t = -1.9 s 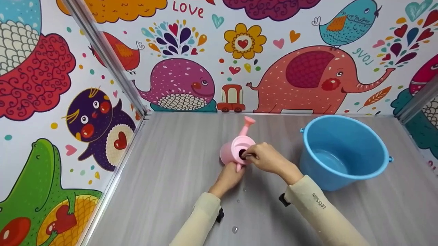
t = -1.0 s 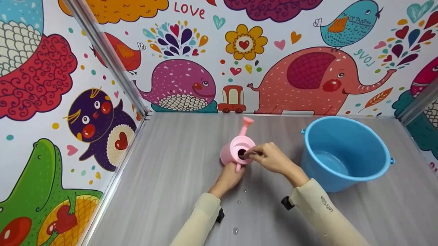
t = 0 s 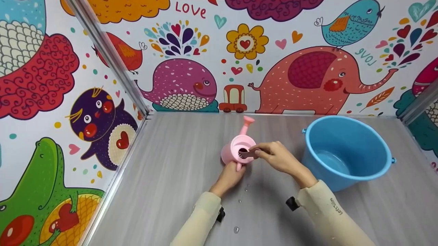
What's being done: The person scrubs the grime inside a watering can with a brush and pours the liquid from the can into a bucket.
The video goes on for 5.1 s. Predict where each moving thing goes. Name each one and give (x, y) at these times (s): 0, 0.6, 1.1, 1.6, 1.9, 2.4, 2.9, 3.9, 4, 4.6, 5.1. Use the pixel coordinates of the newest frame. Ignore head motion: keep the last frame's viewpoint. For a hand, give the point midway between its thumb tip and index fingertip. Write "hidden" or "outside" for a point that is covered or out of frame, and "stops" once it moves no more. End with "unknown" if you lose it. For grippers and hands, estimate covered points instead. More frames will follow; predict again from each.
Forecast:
small mauve scrub brush: (250, 154) (247, 154) (249, 154) (248, 155) (244, 157) (245, 155) (248, 154) (244, 154) stops
right hand: (251, 155) (246, 158) (252, 154) (249, 157) (242, 160) (244, 158) (257, 157) (245, 160) (246, 161) (246, 165) (245, 161)

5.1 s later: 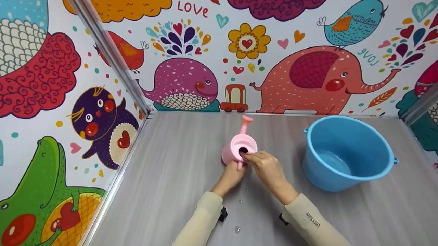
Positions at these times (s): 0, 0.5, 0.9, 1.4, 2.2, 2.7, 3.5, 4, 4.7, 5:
right hand: (247, 161) (252, 167) (254, 172) (249, 163) (252, 159) (250, 151) (251, 156) (249, 152) (251, 156) (252, 155)

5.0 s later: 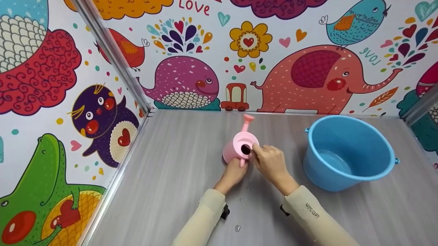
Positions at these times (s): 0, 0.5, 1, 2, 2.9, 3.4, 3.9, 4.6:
right hand: (253, 154) (250, 149) (246, 155) (245, 151) (245, 156) (248, 150) (246, 157) (253, 152)

